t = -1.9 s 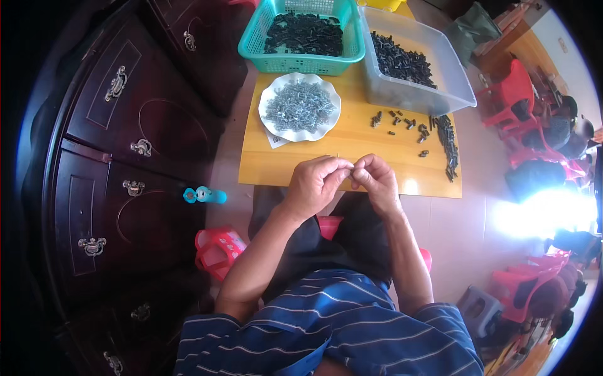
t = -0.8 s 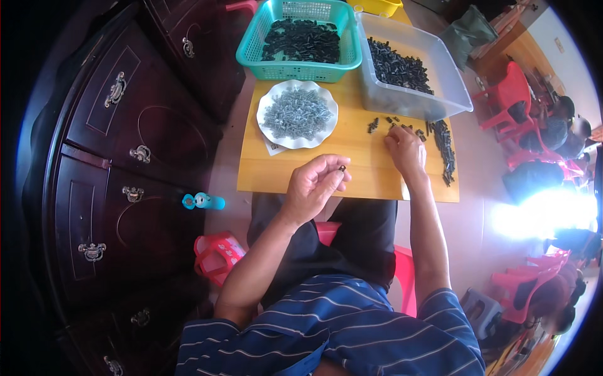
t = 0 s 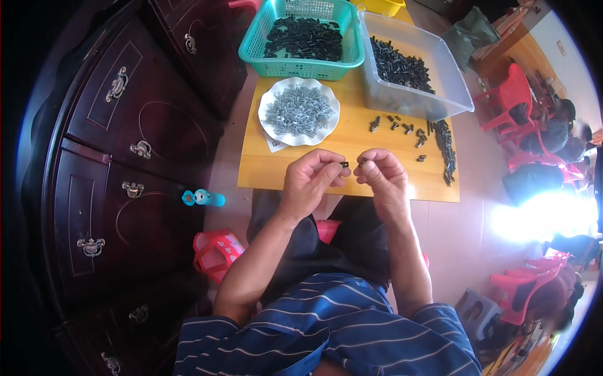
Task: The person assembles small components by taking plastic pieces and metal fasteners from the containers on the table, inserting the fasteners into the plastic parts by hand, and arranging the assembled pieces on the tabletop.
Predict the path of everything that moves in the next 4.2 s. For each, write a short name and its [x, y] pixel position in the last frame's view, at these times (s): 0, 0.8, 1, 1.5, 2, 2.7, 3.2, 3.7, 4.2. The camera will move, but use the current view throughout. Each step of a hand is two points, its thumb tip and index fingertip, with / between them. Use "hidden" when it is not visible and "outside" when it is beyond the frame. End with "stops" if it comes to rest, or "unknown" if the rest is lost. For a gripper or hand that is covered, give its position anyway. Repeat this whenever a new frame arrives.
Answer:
small black plastic piece: [345, 164] [344, 169] [346, 169] [346, 173] [340, 176] [341, 172] [339, 177] [338, 176] [348, 140]
small black plastic piece: [363, 161] [350, 169] [353, 170] [351, 174] [343, 175] [342, 168] [340, 173] [341, 173] [349, 137]
left hand: [337, 165]/[341, 161] [338, 168]/[341, 165] [339, 168]/[341, 164] [342, 172]/[341, 168] [336, 169]/[338, 170] [345, 184]/[350, 156] [338, 182]/[343, 165] [341, 180]/[343, 169] [340, 177]/[339, 152]
right hand: [366, 162]/[363, 156] [352, 173]/[354, 168] [362, 169]/[357, 166] [355, 176]/[355, 173] [349, 179]/[351, 178] [347, 175]/[341, 175] [352, 171]/[336, 169] [352, 171]/[333, 169] [351, 143]/[349, 140]

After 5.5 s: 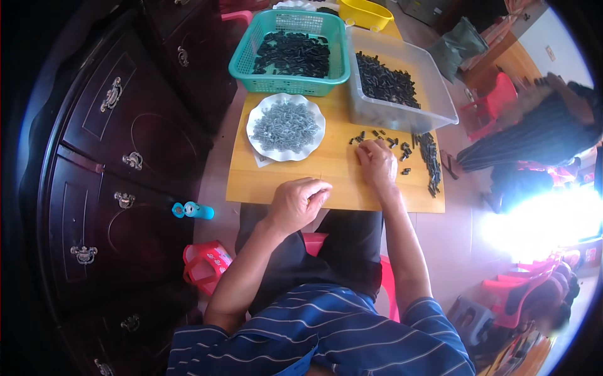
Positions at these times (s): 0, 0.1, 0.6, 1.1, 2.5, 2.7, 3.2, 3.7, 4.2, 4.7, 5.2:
small black plastic piece: hidden hidden hidden hidden [335, 186] [333, 186] [332, 189] [322, 183] stops
right hand: [360, 150]/[362, 147] [360, 150]/[363, 148] [338, 174]/[337, 179] [350, 162]/[350, 168] [343, 185]/[337, 182] [342, 184]/[336, 182] [340, 187]/[333, 190] [350, 140]/[351, 136] [349, 133]/[349, 133] [339, 136]/[341, 135] [340, 141]/[340, 138]

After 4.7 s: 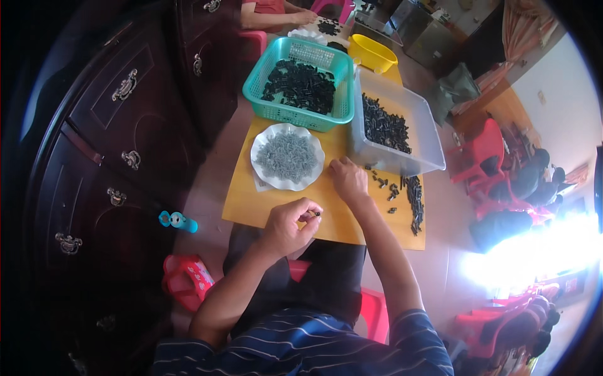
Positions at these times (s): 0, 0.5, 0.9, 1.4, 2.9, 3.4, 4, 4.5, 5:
small black plastic piece: [318, 213] [318, 212] [319, 214] [318, 208] [324, 214] [323, 220] [326, 217] [329, 214] [332, 219]
right hand: [333, 170]/[335, 170] [333, 176]/[334, 173] [334, 181]/[338, 181] [338, 194]/[337, 193] [330, 214]/[332, 215] [331, 219]/[334, 219] [331, 217]/[330, 219] [349, 209]/[332, 210] [344, 217]/[321, 219]

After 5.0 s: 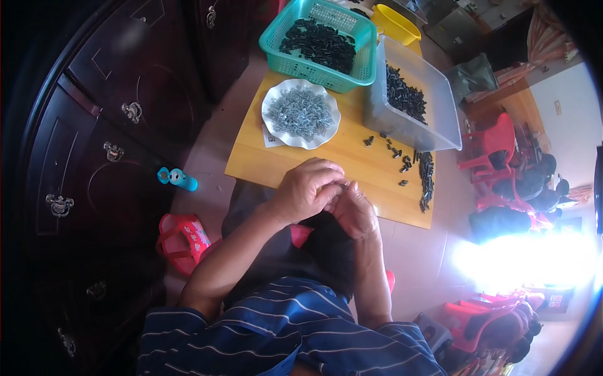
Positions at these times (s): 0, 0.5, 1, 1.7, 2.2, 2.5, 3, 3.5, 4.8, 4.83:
right hand: [356, 183]/[331, 182] [352, 186]/[332, 185] [353, 186]/[335, 187] [346, 187]/[339, 180] [347, 182]/[337, 179] [348, 175]/[341, 167] [387, 58]/[388, 45] [388, 155]/[388, 151] [344, 181]/[343, 177] [342, 181]/[341, 178]

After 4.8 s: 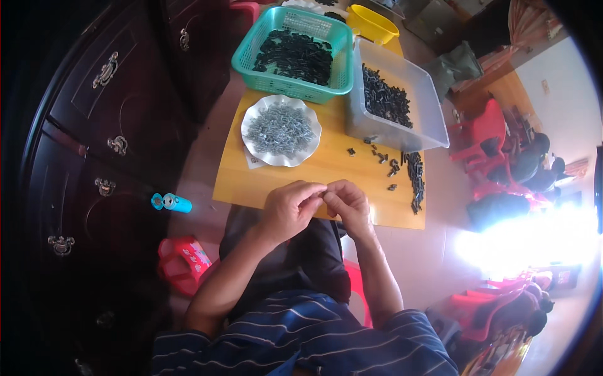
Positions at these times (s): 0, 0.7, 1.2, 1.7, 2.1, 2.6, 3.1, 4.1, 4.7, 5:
small black plastic piece: [322, 195] [319, 190] [313, 187] [313, 183] [317, 192] hidden hidden hidden hidden hidden
left hand: [317, 198]/[323, 187] [314, 192]/[315, 187] [309, 189]/[309, 183] [309, 185]/[311, 177] [311, 193]/[316, 187] [333, 230]/[337, 223] [343, 231]/[347, 225] [338, 205]/[338, 200] [336, 196]/[336, 191] [334, 199]/[335, 197]
right hand: [329, 194]/[328, 191] [356, 160]/[356, 156] [355, 160]/[357, 160] [348, 180]/[348, 180] [335, 191]/[334, 186] [346, 184]/[342, 182] [376, 191]/[376, 186] [388, 185]/[387, 178] [378, 176]/[376, 170] [367, 172]/[362, 169]

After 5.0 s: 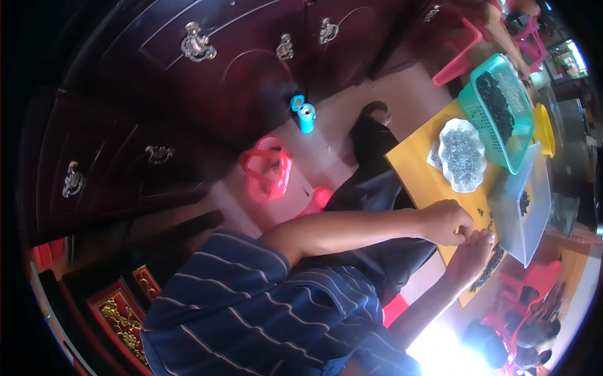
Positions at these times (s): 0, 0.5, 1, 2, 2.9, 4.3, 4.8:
small black plastic piece: hidden hidden hidden [474, 214] hidden [451, 233] [451, 231]
left hand: [462, 237]/[463, 236] [457, 252]/[459, 253] [467, 250]/[468, 251] [469, 218]/[469, 213] [471, 220]/[471, 216] [449, 237]/[454, 233] [448, 231]/[452, 228]
right hand: [490, 238]/[488, 233] [490, 230]/[482, 226] [497, 227]/[490, 222] [478, 222]/[478, 219] [484, 221]/[484, 220] [455, 236]/[453, 237] [453, 237]/[455, 237]

